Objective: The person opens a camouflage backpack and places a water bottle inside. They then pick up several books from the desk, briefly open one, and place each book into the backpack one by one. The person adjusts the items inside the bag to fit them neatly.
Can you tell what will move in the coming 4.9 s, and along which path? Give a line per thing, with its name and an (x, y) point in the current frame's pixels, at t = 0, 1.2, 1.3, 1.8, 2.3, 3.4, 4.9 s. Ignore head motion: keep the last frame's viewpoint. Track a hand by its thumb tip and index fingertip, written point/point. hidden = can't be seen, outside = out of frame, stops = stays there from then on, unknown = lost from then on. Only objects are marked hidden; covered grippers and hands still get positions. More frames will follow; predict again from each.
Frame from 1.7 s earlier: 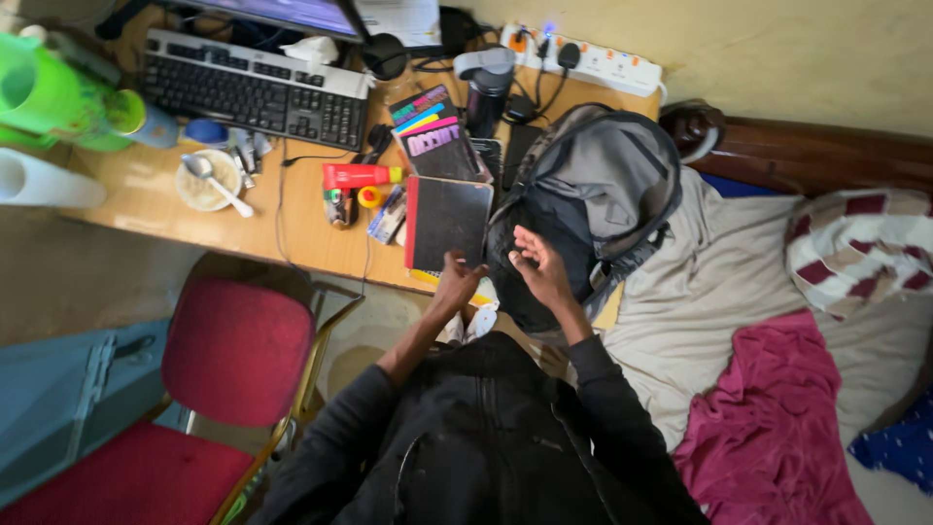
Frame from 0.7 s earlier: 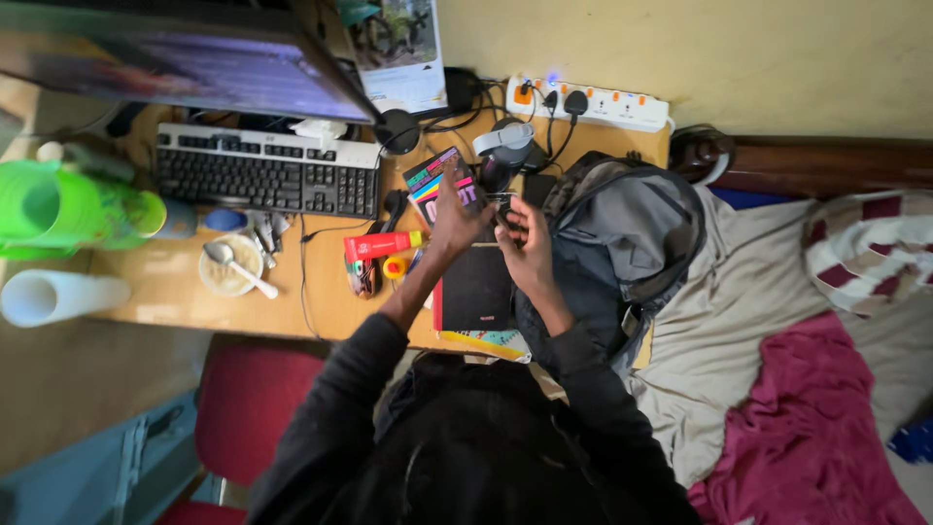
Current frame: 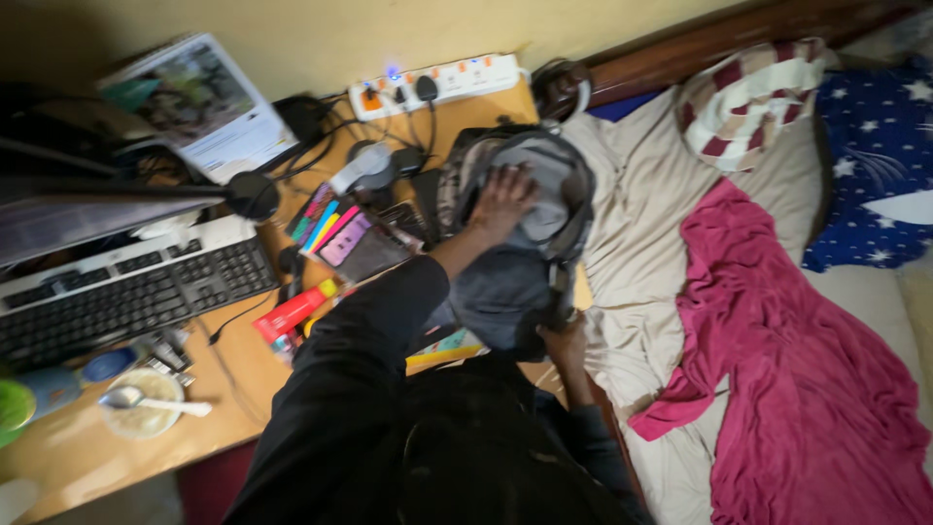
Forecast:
grey camouflage backpack: (518, 236) (559, 207) (571, 205) (572, 218) (534, 222) (514, 192) (498, 195)
dark water bottle with grey lid: (370, 176) (370, 176) (370, 176) (370, 176) (370, 176) (370, 176) (543, 209)
left hand: (528, 206)/(541, 178) (491, 281)/(496, 264) (502, 279)/(512, 265) (548, 259)/(556, 241) (511, 278)/(514, 249) (476, 289)/(478, 267) (491, 296)/(508, 283)
right hand: (537, 325)/(577, 305) (521, 203)/(522, 158) (509, 218)/(529, 164) (540, 242)/(534, 209) (551, 281)/(545, 245) (531, 302)/(510, 264) (555, 199)/(580, 153)

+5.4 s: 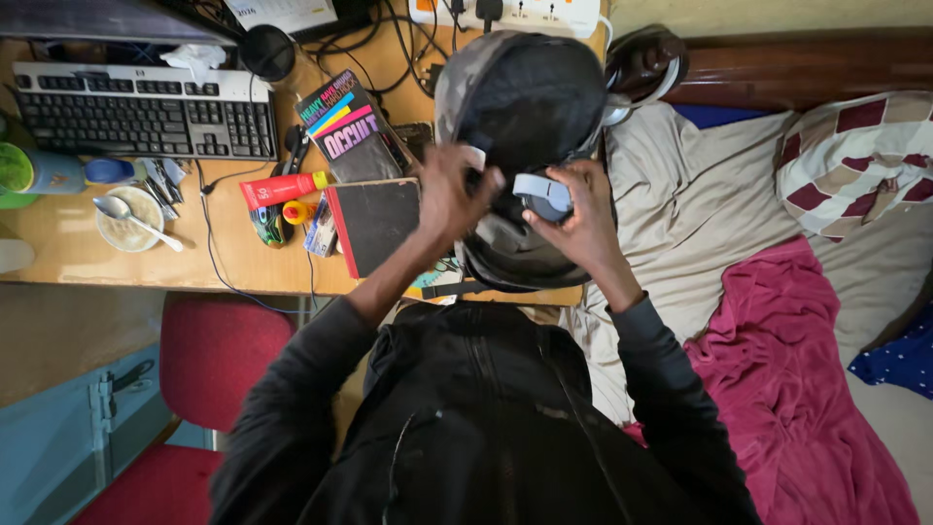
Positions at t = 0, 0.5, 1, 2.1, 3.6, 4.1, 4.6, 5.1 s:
grey camouflage backpack: (520, 153) (572, 146) (613, 153) (616, 127) (627, 133) (619, 133) (624, 132) (624, 125)
dark water bottle with grey lid: (535, 197) (562, 217) (562, 192) (549, 141) (536, 125) (533, 119) (549, 113) (556, 88)
left hand: (494, 186)/(480, 165) (535, 125)/(530, 117) (568, 142)/(562, 135) (531, 100)/(524, 85) (560, 153)/(552, 101) (556, 148)/(549, 89) (566, 152)/(580, 77) (584, 119)/(598, 47)
right hand: (529, 211)/(553, 167) (565, 242)/(583, 198) (562, 218)/(589, 177) (536, 163)/(568, 116) (541, 235)/(548, 221) (538, 228)/(545, 208) (566, 190)/(563, 177) (568, 155)/(566, 130)

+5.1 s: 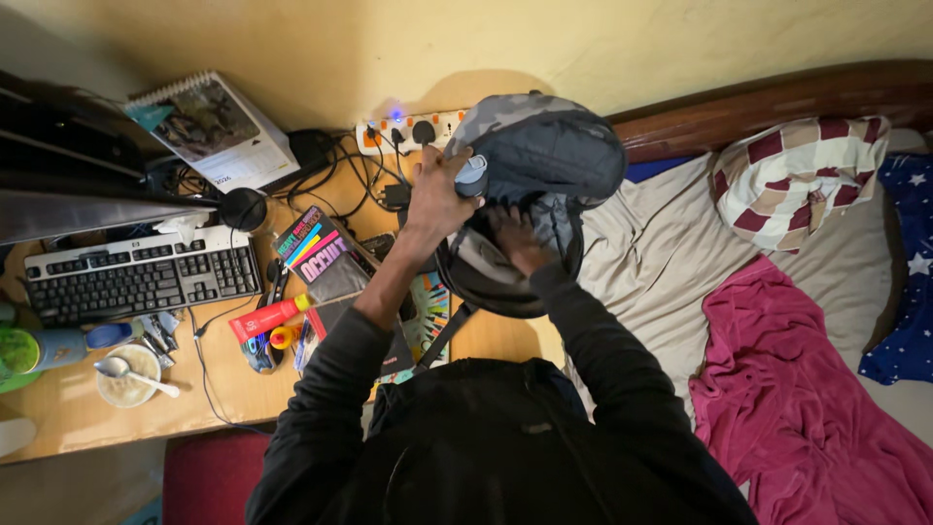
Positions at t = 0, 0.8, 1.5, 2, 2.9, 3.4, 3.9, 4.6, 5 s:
grey camouflage backpack: (528, 197) (526, 207) (517, 210) (509, 203) (520, 156) (523, 180) (522, 180) (522, 186) (519, 189)
dark water bottle with grey lid: (469, 178) (476, 196) (487, 213) (485, 227) (468, 165) (469, 169) (481, 169) (481, 176) (470, 186)
left hand: (478, 203)/(470, 149) (479, 220)/(478, 168) (490, 242)/(489, 193) (486, 257)/(487, 204) (476, 189)/(470, 137) (474, 192)/(470, 139) (483, 194)/(480, 143) (489, 208)/(468, 141) (473, 209)/(429, 143)
right hand: (498, 229)/(492, 209) (502, 284)/(495, 264) (506, 193)/(500, 145) (487, 160)/(513, 89) (484, 221)/(491, 180) (492, 270)/(490, 258) (483, 269)/(483, 241) (470, 231)/(514, 182) (478, 236)/(519, 193)

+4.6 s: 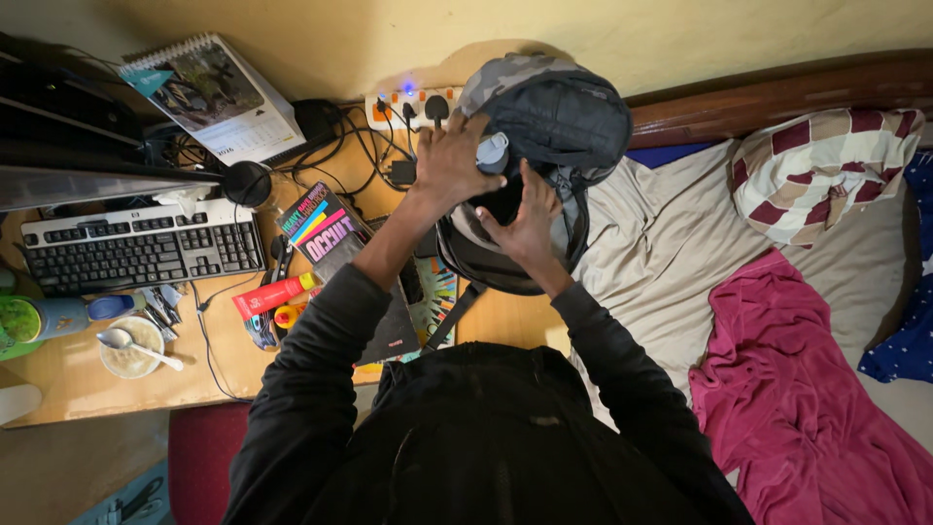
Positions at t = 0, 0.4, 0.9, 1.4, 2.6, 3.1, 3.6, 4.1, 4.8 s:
black notebook with red spine: (391, 324) (391, 324) (338, 320) (342, 310) (373, 325) (360, 313) (387, 378) (435, 451) (397, 507)
left hand: (500, 186)/(481, 114) (483, 187)/(441, 113) (296, 311)/(277, 300) (301, 325)/(268, 307) (303, 356)/(300, 334) (261, 337)/(263, 311) (320, 375)/(361, 357) (417, 441)/(448, 430) (404, 491)/(439, 480)
right hand: (478, 211)/(527, 160) (486, 216)/(532, 172) (377, 316)/(378, 280) (357, 312)/(375, 286) (402, 299)/(378, 297) (397, 330)/(382, 311) (410, 394)/(395, 397) (476, 507)/(459, 493) outside

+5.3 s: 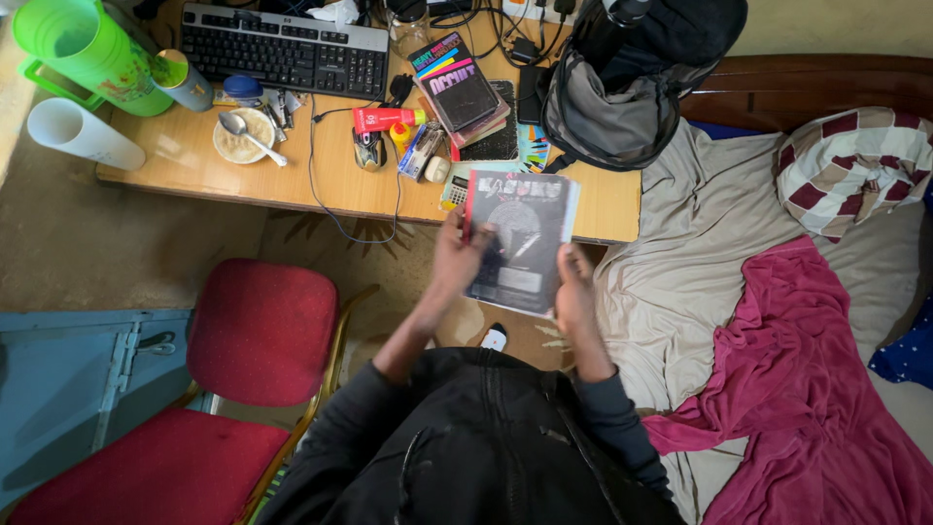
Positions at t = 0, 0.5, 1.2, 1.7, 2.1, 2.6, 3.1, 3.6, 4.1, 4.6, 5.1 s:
grey camouflage backpack: (637, 73) (637, 73) (637, 73) (637, 73) (637, 73) (637, 73) (637, 73) (637, 73) (637, 73) (637, 73) (602, 78)
black notebook with red spine: (519, 242) (521, 241) (531, 244) (507, 249) (507, 236) (504, 231) (529, 226) (577, 239) (605, 247) (609, 192) (690, 125)
left hand: (487, 224)/(481, 210) (496, 239)/(502, 222) (508, 250)/(513, 237) (491, 265)/(495, 238) (485, 263)/(487, 241) (480, 256)/(482, 240) (506, 247)/(504, 232) (552, 257)/(557, 241) (582, 269)/(583, 256) (593, 199)/(597, 188) (617, 137)/(616, 108)
right hand: (564, 251)/(553, 253) (566, 243)/(558, 235) (540, 265)/(555, 234) (520, 266)/(531, 235) (513, 256)/(527, 221) (510, 247)/(526, 214) (531, 243)/(550, 216) (577, 258)/(592, 237) (608, 271)/(620, 247) (615, 210)/(624, 199) (691, 143)/(701, 138)

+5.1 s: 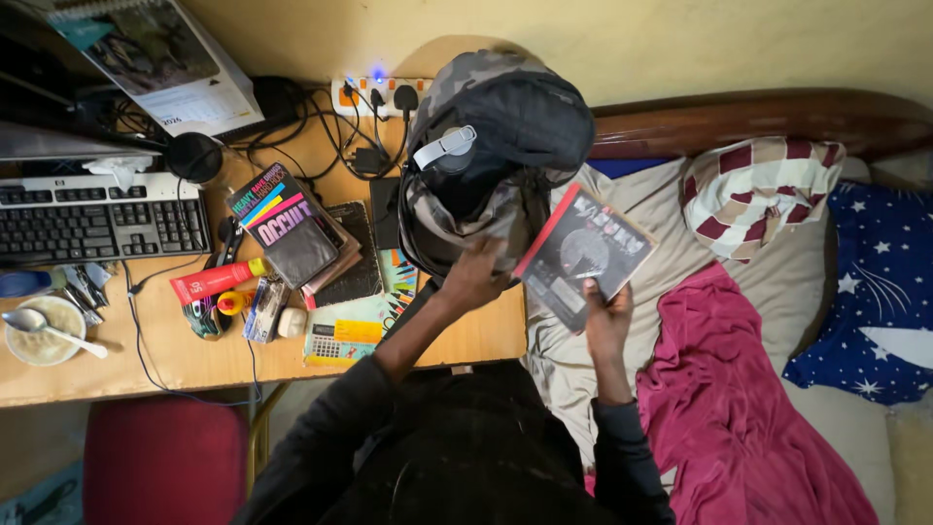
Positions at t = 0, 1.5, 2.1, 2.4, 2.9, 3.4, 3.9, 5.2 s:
grey camouflage backpack: (491, 163) (489, 156) (494, 157) (502, 154) (514, 158) (522, 166) (532, 168) (532, 177)
black notebook with red spine: (586, 257) (495, 158) (485, 160) (493, 174) (540, 186) (547, 190) (543, 198) hidden
left hand: (510, 272)/(503, 238) (489, 232)/(504, 210) (490, 232)/(499, 221) (487, 234)/(512, 219) (523, 207)/(545, 170) (508, 203)/(538, 191) (509, 206)/(529, 196) (489, 275)/(502, 264)
right hand: (588, 281)/(599, 269) (517, 183)/(521, 168) (509, 190)/(496, 163) (523, 193)/(511, 169) (529, 231)/(521, 208) (567, 249)/(554, 226) (564, 239)/(566, 227) (573, 182)/(578, 168)

